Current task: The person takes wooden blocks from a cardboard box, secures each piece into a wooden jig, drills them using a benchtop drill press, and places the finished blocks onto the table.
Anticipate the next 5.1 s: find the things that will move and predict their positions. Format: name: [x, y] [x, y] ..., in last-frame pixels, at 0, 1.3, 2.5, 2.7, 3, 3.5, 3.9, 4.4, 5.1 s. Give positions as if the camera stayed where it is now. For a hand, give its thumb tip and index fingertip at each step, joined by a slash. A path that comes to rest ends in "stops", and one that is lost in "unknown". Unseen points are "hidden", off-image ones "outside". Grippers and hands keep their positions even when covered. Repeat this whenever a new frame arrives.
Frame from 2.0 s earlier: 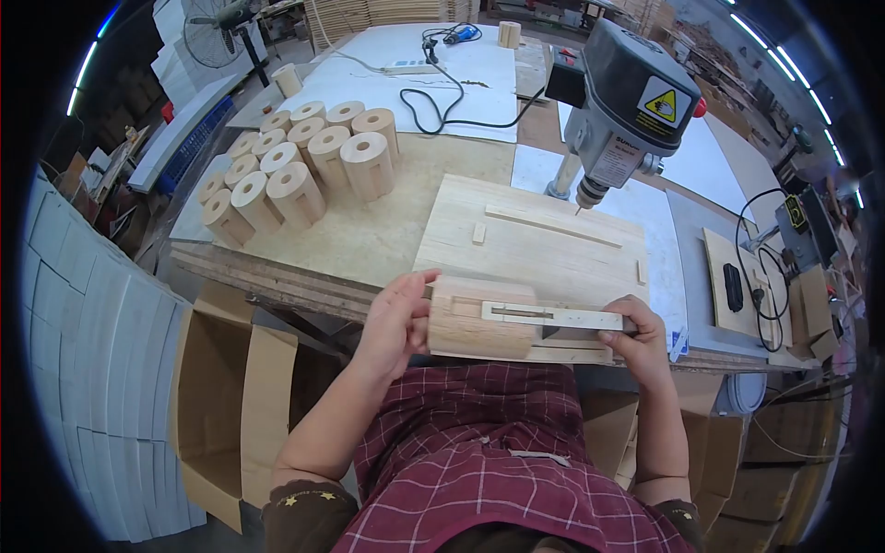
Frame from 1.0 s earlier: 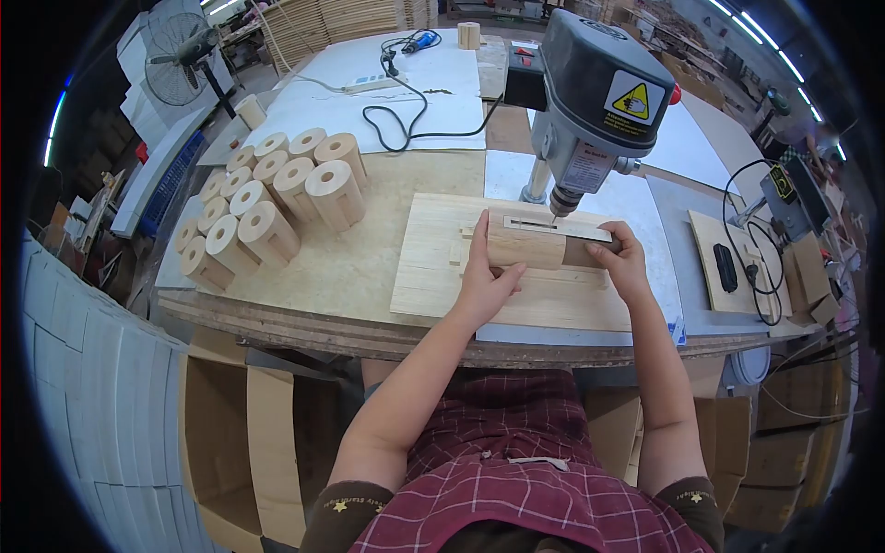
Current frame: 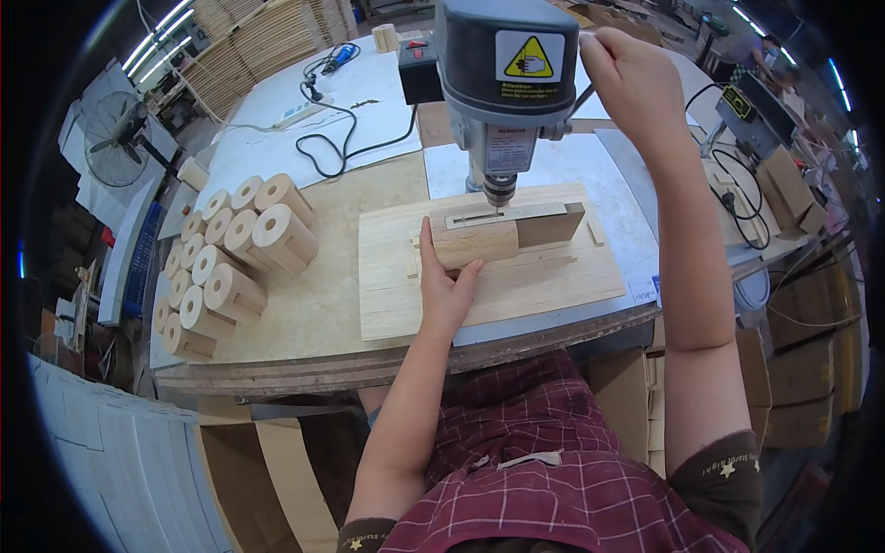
grooved cylindrical wooden block: [473, 238] [509, 233] [504, 234] [506, 232] [508, 231] [502, 253] [320, 372] [248, 408] [208, 408]
slotted wooden jig: [542, 228] [575, 224] [570, 224] [571, 224] [573, 224] [569, 247] [551, 325] [536, 297] [534, 291]
drill press lever with red knob: [584, 94] [586, 93] [583, 148] [587, 95] [575, 72] [584, 67] stops
left hand: [480, 264]/[426, 220] [501, 256]/[454, 215] [506, 258]/[458, 218] [506, 258]/[458, 220] [503, 257]/[456, 214] [468, 286]/[440, 222] [316, 341]/[324, 304] [258, 369]/[275, 343] [205, 390]/[194, 381]
right hand: [581, 43]/[595, 56] [585, 44]/[600, 69] [601, 158]/[601, 166] [587, 44]/[595, 57] [566, 20]/[557, 20] [578, 242]/[579, 223] [606, 287]/[605, 273] [601, 274]/[601, 257] [599, 277]/[605, 257]

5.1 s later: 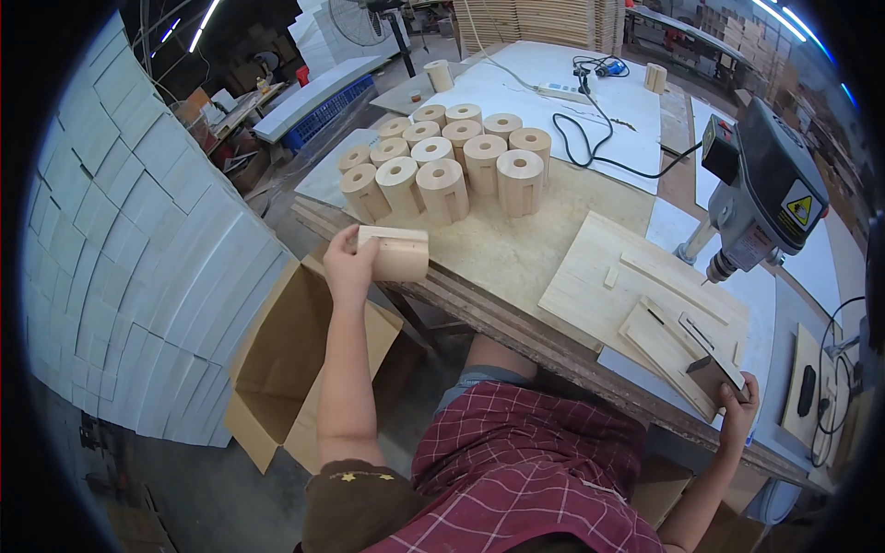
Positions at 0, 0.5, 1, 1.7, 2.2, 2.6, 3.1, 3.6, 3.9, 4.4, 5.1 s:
grooved cylindrical wooden block: [393, 254] [424, 232] [405, 236] [388, 218] [420, 213] [427, 206] [441, 208] stops
slotted wooden jig: [696, 359] [696, 360] [696, 360] [693, 362] [698, 363] [702, 367] [706, 374] [715, 371] stops
left hand: [368, 241]/[361, 227] [412, 210]/[399, 189] [406, 235]/[403, 204] [393, 216]/[389, 187] [423, 214]/[421, 188] [429, 209]/[431, 186] [474, 217]/[468, 186] [544, 316]/[539, 283] [554, 331]/[556, 310] [584, 420]/[587, 415] [565, 421]/[563, 422]
right hand: [725, 387]/[737, 375] [723, 388]/[734, 376] [723, 388]/[735, 378] [723, 389]/[735, 378] [722, 390]/[733, 379] [720, 391]/[732, 379] [729, 393]/[742, 377] [773, 403]/[797, 386] unknown

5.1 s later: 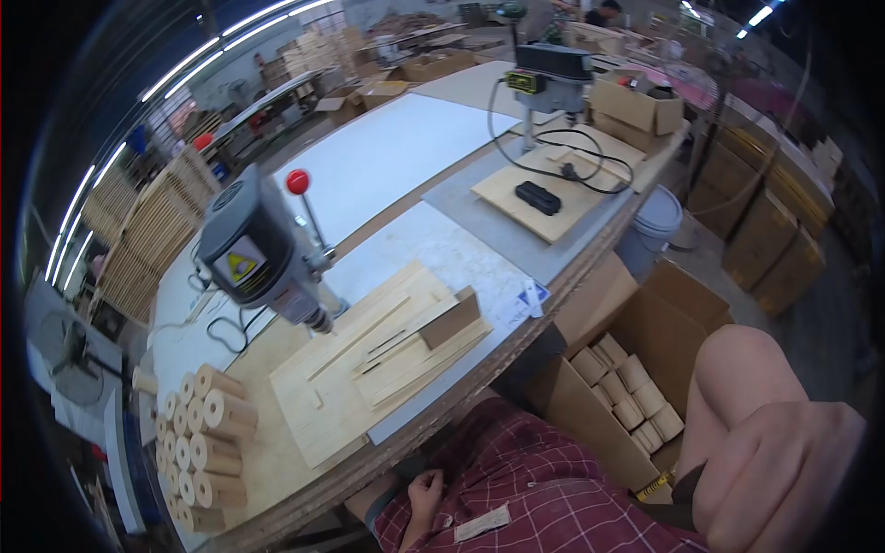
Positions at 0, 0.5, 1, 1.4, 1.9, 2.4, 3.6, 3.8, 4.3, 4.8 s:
slotted wooden jig: [430, 339] [430, 339] [430, 339] [430, 339] [430, 339] [430, 339] [429, 340] [427, 343] [458, 399] [463, 402]
grooved cylindrical wooden block: hidden [609, 349] [609, 349] [609, 349] [602, 358] [668, 324] [329, 471] [328, 473] [350, 464] [356, 472]
left hand: [438, 473]/[441, 473] [434, 475]/[438, 473] [438, 475]/[441, 474] [427, 486]/[428, 485] [429, 484]/[429, 483] [464, 459]/[458, 444] [296, 501]/[290, 468] [293, 503]/[285, 470] [331, 489]/[303, 455] [341, 492]/[313, 453]
right hand: [778, 453]/[781, 442] [652, 341]/[659, 345] [620, 383]/[622, 382] [621, 362]/[621, 351] [597, 353]/[609, 338] [674, 333]/[685, 314] [463, 330]/[457, 286] [452, 326]/[449, 307] [496, 375]/[489, 356] [501, 375]/[495, 352]

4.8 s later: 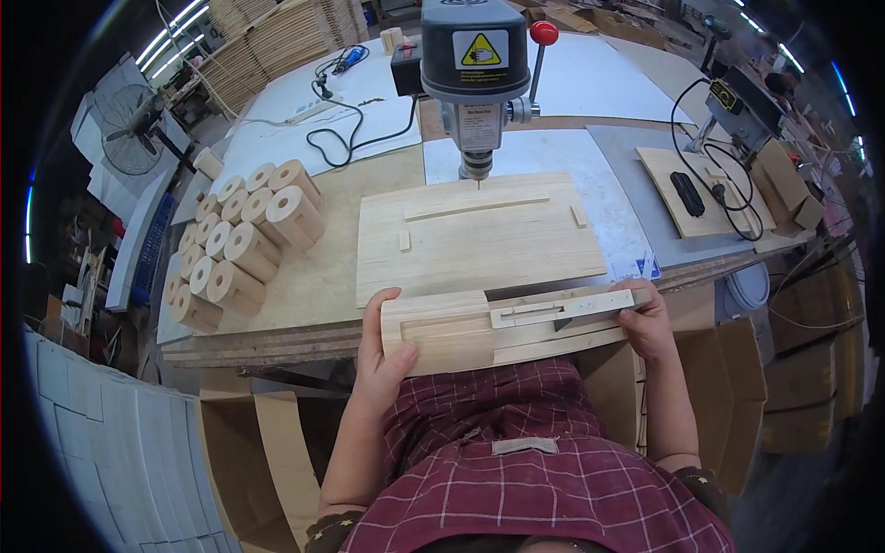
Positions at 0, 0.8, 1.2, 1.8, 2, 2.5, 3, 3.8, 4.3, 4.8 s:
slotted wooden jig: [570, 319] [554, 336] [546, 313] [560, 235] [548, 236] [544, 206] [522, 210] stops
grooved cylindrical wooden block: [437, 333] [484, 339] [481, 315] [498, 234] [486, 231] [486, 210] [460, 213] stops
left hand: [414, 347]/[397, 291] [451, 350]/[425, 299] [462, 323]/[427, 276] [491, 260]/[448, 218] [480, 255]/[441, 215] [483, 235]/[439, 193] [464, 238]/[413, 195] [463, 230]/[414, 194] [460, 228]/[415, 195] [454, 223]/[416, 194]
right hand: [619, 315]/[622, 291] [592, 335]/[594, 310] [576, 313]/[585, 288] [572, 235]/[582, 219] [560, 236]/[572, 221] [554, 207]/[563, 192] [531, 208]/[543, 194] [571, 51]/[566, 65] [568, 27]/[568, 41] [533, 168]/[531, 186]

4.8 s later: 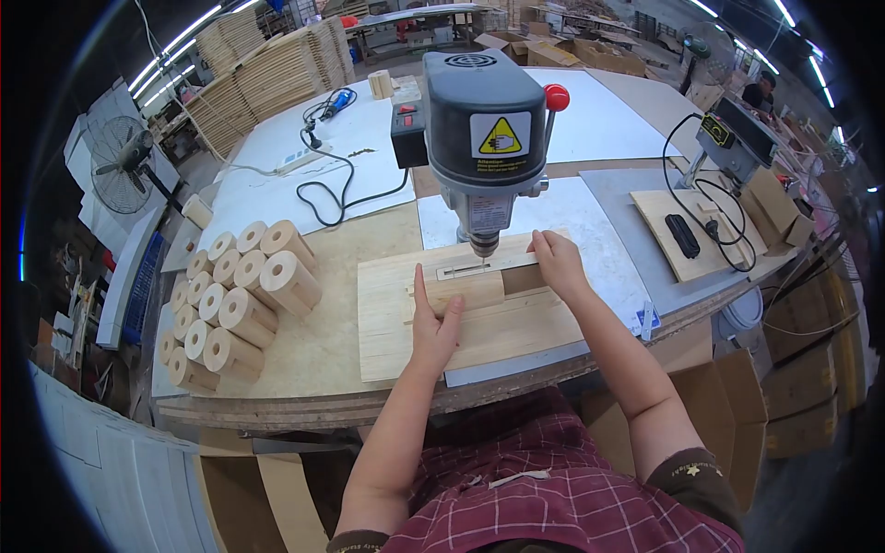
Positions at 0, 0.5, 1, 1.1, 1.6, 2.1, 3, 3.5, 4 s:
slotted wooden jig: [520, 278] [527, 275] [526, 277] [526, 277] [527, 274] [513, 278] [554, 270] [545, 272] [545, 273]
grooved cylindrical wooden block: [465, 288] [464, 287] [464, 287] [463, 286] [465, 286] [465, 288] [494, 281] stops
drill press lever with red knob: [549, 130] [549, 130] [547, 137] [549, 142] [555, 198] [556, 218] [559, 162] [553, 219] [552, 219]
left hand: [459, 298]/[418, 266] [473, 312]/[418, 266] [472, 313]/[416, 269] [472, 313]/[416, 268] [473, 313]/[420, 270] [473, 313]/[419, 266] [498, 304]/[443, 261] stops
right hand: [535, 234]/[533, 251] [562, 179]/[557, 182] [530, 83]/[537, 97] [538, 83]/[546, 100] [565, 212]/[571, 219] [553, 253]/[553, 233] [562, 114]/[569, 137] [562, 247]/[554, 250] [566, 246]/[557, 245]

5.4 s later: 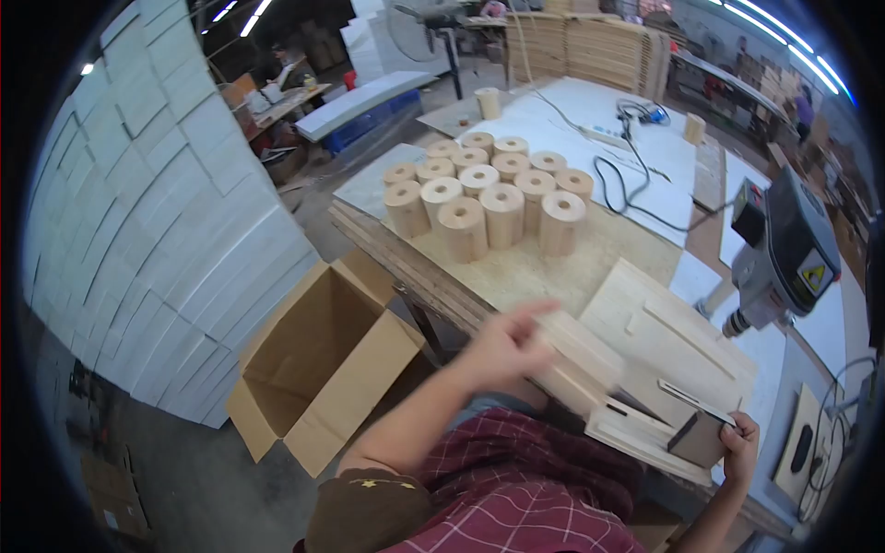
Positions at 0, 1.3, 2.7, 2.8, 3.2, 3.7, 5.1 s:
slotted wooden jig: [678, 434] [686, 442] [726, 376] [727, 375] [724, 374] [726, 364] [741, 388]
grooved cylindrical wooden block: [575, 359] [639, 412] [689, 344] [688, 344] [688, 345] [679, 338] [705, 358]
drill press lever with red knob: hidden [819, 290] [814, 295] [813, 298] [804, 337] [782, 354] [813, 324]
left hand: [548, 355]/[556, 307] [614, 376]/[622, 360] [677, 365]/[671, 305] [676, 365]/[671, 305] [676, 364]/[672, 305] [671, 354]/[665, 308] [693, 378]/[689, 318]
right hand: [722, 432]/[722, 425] [696, 447]/[707, 435] [833, 244]/[827, 246] [831, 249]/[825, 256] [806, 349]/[802, 362] [764, 381]/[764, 386] [832, 306]/[822, 321]

